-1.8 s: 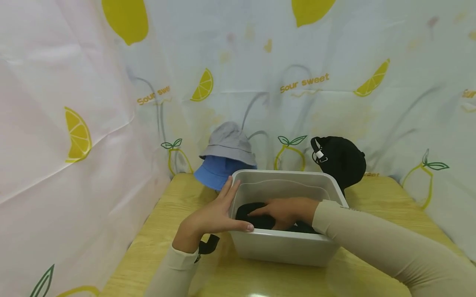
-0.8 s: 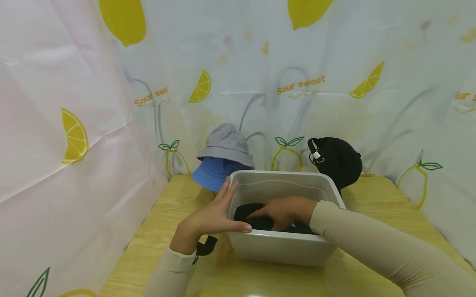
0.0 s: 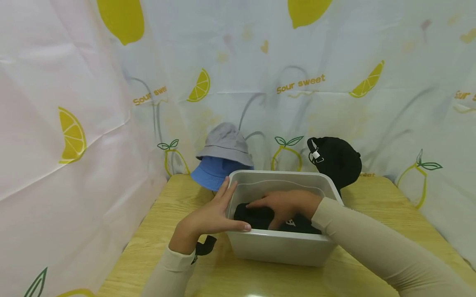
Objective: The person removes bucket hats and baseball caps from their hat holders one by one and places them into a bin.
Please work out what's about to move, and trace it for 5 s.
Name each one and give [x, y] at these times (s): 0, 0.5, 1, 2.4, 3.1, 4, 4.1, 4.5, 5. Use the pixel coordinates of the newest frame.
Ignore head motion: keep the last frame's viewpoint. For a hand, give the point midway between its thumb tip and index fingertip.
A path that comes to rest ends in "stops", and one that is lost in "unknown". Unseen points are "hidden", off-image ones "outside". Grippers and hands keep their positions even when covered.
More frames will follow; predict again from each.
right hand: [253, 220] [253, 213] [260, 192] [315, 149] [335, 149] [341, 152] stops

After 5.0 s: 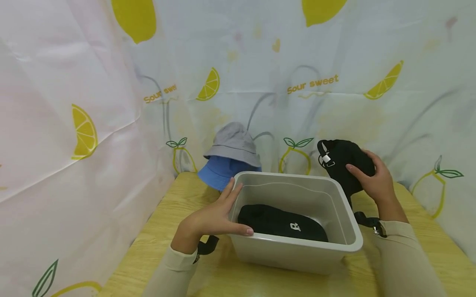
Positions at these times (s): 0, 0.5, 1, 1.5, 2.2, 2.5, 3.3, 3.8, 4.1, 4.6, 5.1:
black baseball cap with buckle strap: [347, 163] [348, 163] [354, 163] [359, 162] [370, 150] [368, 146] [353, 143] [343, 148] [330, 153] [314, 161] [303, 173]
right hand: [354, 156] [356, 157] [362, 152] [369, 150] [381, 133] [381, 127] [361, 122] [347, 125] [334, 129] [321, 135] [308, 145]

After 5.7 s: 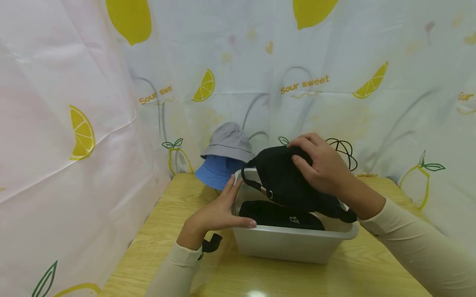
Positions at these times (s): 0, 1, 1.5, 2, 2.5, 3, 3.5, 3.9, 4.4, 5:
black baseball cap with buckle strap: [288, 177] [282, 198] [280, 203] [277, 206] [275, 210] [274, 213] [274, 214] [274, 213] [273, 212] [273, 209]
right hand: [288, 152] [276, 174] [272, 180] [270, 187] [268, 197] [274, 217] [275, 219] [270, 217] [266, 213] [264, 202]

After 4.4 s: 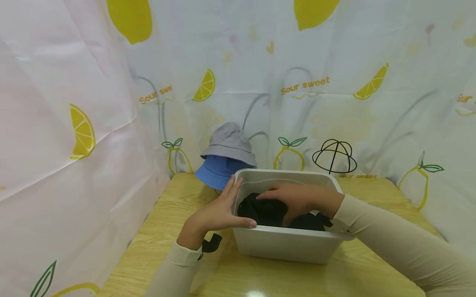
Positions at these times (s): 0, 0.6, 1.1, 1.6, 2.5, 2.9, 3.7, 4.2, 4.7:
right hand: [266, 213] [264, 203] [265, 206] [264, 210] [264, 219] [264, 219] [261, 222] [264, 221] [274, 210]

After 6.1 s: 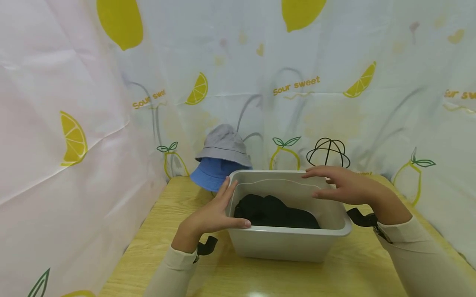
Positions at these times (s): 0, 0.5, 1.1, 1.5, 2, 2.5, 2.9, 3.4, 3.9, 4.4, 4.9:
right hand: [304, 188] [309, 181] [315, 188] [313, 190] [315, 190] [317, 189] [317, 189] [322, 189] [322, 189] unknown

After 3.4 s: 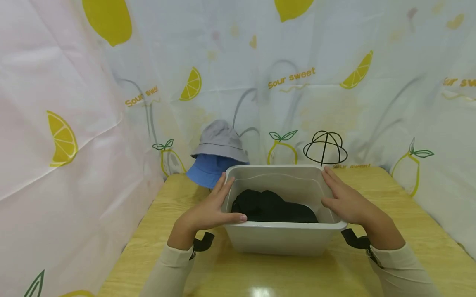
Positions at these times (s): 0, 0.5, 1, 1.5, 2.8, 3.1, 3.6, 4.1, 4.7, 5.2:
gray bucket hat: [220, 142] [220, 142] [220, 142] [220, 142] [220, 142] [220, 142] [225, 141] [229, 142] [229, 143] [230, 134]
left hand: [234, 196] [236, 193] [233, 168] [231, 148] [230, 129] [230, 129] [228, 133] [229, 137] [226, 136] [226, 125]

